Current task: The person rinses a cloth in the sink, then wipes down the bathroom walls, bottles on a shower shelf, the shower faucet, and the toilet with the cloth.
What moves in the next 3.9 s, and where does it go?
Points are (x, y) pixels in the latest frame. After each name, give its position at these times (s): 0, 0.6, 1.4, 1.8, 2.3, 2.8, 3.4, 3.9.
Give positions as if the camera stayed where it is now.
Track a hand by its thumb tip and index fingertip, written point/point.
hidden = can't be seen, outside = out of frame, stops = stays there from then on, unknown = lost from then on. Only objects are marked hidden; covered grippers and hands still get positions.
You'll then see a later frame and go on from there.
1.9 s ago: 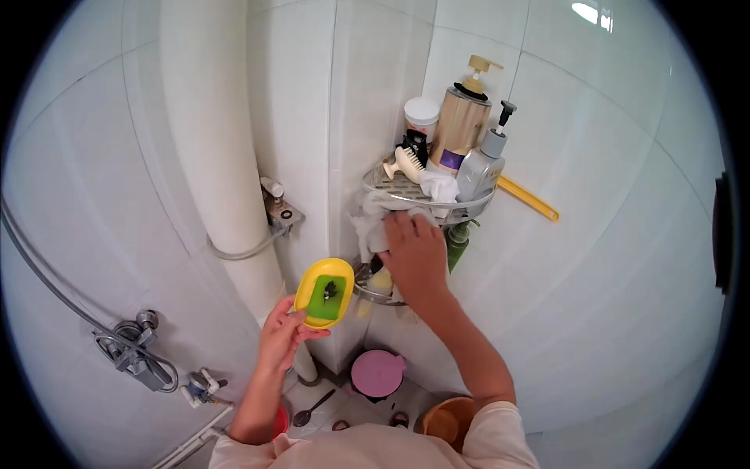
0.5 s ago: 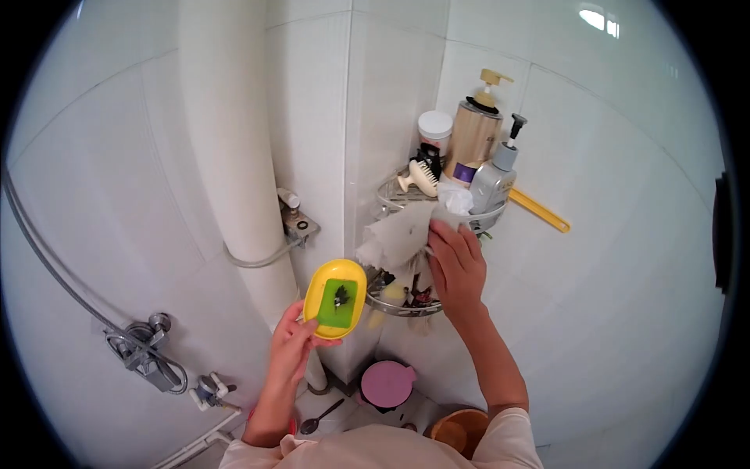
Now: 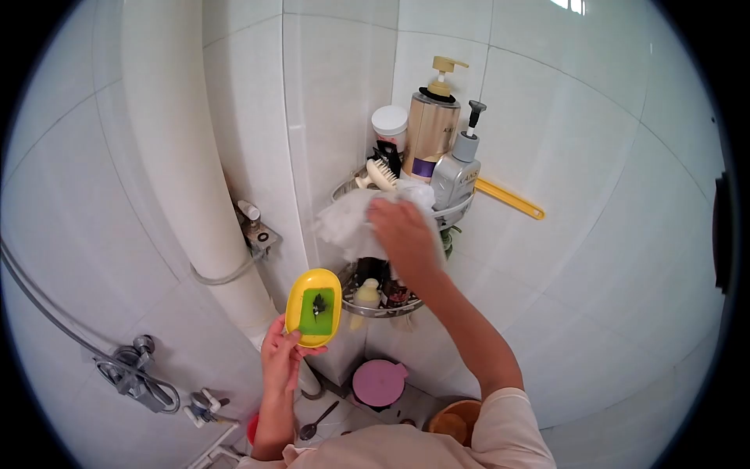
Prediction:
light grey cleaning cloth: (359, 220) (498, 305) (451, 351) (429, 374) (326, 366) (330, 397) (175, 441) (129, 392)
yellow soap dish with green soap: (314, 308) (369, 242) (381, 216) stops
left hand: (295, 331)/(297, 315) (346, 261)/(348, 253) (388, 237)/(387, 245) (410, 342)/(408, 317) (302, 354)/(301, 349) (300, 386)/(302, 373) (166, 456)/(158, 438) (144, 387)/(125, 391)
right hand: (379, 234)/(371, 217) (522, 301)/(522, 291) (466, 322)/(474, 328) (436, 346)/(440, 347) (382, 372)/(381, 364) (310, 386)/(304, 374) (348, 415)/(342, 414) (301, 437)/(293, 435)

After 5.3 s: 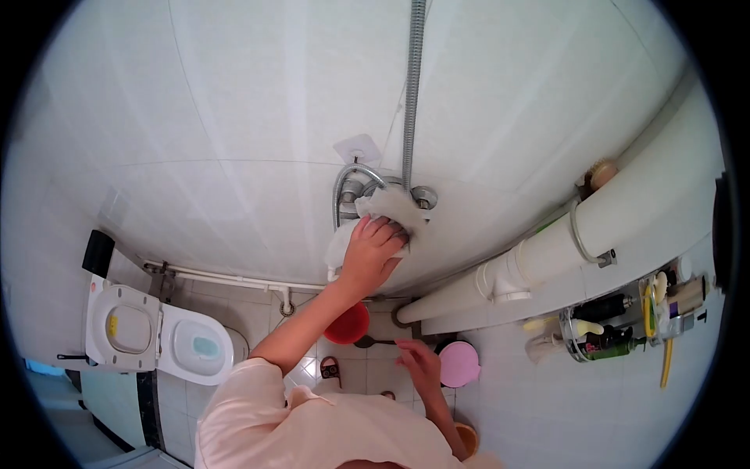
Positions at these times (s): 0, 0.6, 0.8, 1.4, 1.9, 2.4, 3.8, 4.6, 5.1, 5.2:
light grey cleaning cloth: (384, 218) (462, 278) (437, 208) (534, 221) (227, 138) outside hidden (92, 46) (68, 126) (80, 126)
left hand: (395, 255)/(400, 236) (388, 322)/(394, 298) (374, 261)/(368, 242) (335, 265)/(331, 259) (282, 344)/(279, 337) (264, 365)/(257, 358) (105, 225)/(101, 216) (87, 105)/(68, 81) (133, 271)/(122, 254) (131, 288)/(121, 274)
right hand: (405, 355)/(401, 347) (473, 297)/(472, 282) (417, 233)/(427, 216) (524, 251)/(521, 237) (240, 154)/(222, 135) unknown

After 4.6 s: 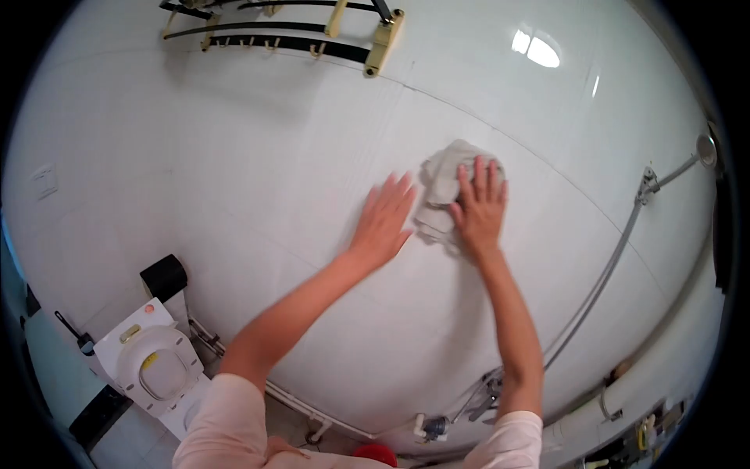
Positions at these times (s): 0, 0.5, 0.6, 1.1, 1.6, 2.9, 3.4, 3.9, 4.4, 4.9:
light grey cleaning cloth: (452, 190) (322, 195) (340, 213) (351, 168) (544, 117) (372, 280) (419, 159) (360, 269) (351, 155) hidden
white toilet lid with seat: (158, 369) (158, 369) (158, 369) (158, 369) (158, 369) (158, 369) (158, 369) (158, 369) (160, 365) (199, 411)
left hand: (408, 229)/(414, 188) (305, 375)/(296, 353) (278, 382)/(268, 363) (258, 403)/(248, 387) (257, 400)/(250, 384) (258, 419)/(254, 409) (281, 410)/(281, 403) outside/(278, 460) (134, 361)/(118, 345) (199, 445)/(195, 428)
right hand: (451, 203)/(461, 166) (332, 217)/(322, 184) (352, 233)/(334, 208) (361, 182)/(348, 156) (545, 130)/(558, 110) (392, 288)/(381, 274) (430, 183)/(430, 158) (381, 277)/(364, 264) (369, 173)/(364, 149) (414, 150)/(418, 137)

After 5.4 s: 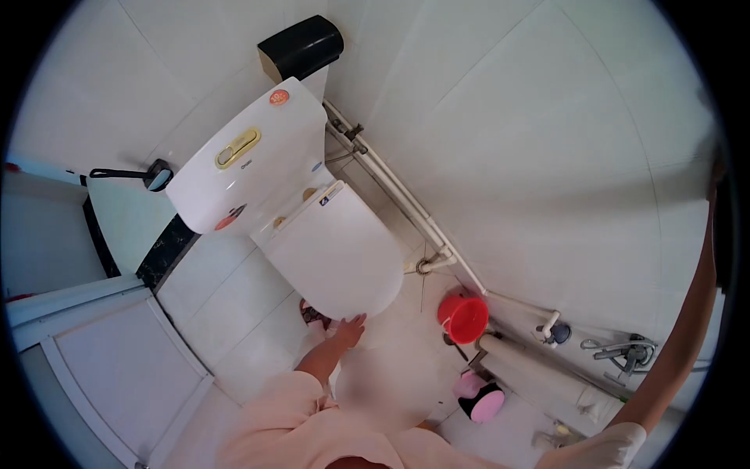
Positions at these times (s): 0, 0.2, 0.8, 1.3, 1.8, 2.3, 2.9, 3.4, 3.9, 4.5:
light grey cleaning cloth: hidden hidden hidden (426, 209) (358, 263) (382, 255) (393, 266) (339, 234) (311, 266) (314, 273)
left hand: (356, 336)/(364, 327) (359, 328)/(362, 320) (280, 276)/(276, 266) (202, 173)/(199, 148) (216, 180)/(216, 154) stops

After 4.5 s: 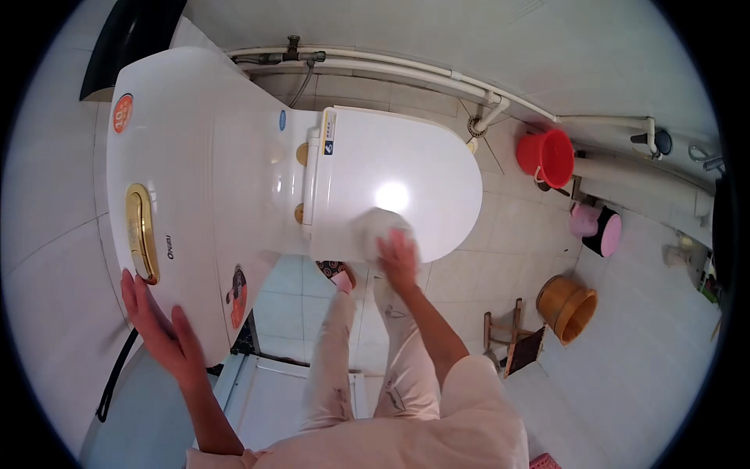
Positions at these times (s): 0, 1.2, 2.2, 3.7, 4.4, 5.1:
light grey cleaning cloth: (384, 234) (289, 229) (297, 128) (133, 245) (129, 236) (351, 253)
left hand: (167, 307)/(137, 278) (169, 309)/(133, 280) (171, 307)/(133, 280) (127, 357)/(105, 338) (139, 376)/(122, 361) (146, 335)/(120, 317)
right hand: (382, 258)/(382, 237) (288, 263)/(287, 244) (299, 133)/(306, 116) (174, 229)/(168, 172) (158, 265)/(139, 228) (372, 246)/(366, 225)

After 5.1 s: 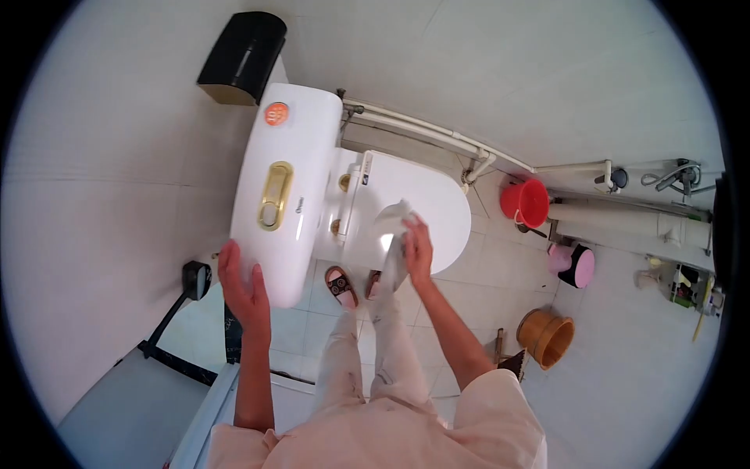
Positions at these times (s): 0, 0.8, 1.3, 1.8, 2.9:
light grey cleaning cloth: (394, 239) (455, 211) (426, 179) (363, 256) (126, 387)
left hand: (253, 266)/(237, 247) (267, 258)/(250, 237) (264, 262)/(251, 238) (268, 264)/(254, 243) (130, 403)/(126, 397)
right hand: (407, 235)/(405, 222) (450, 231)/(459, 216) (425, 185)/(424, 169) (375, 279)/(371, 262) (120, 379)/(116, 365)

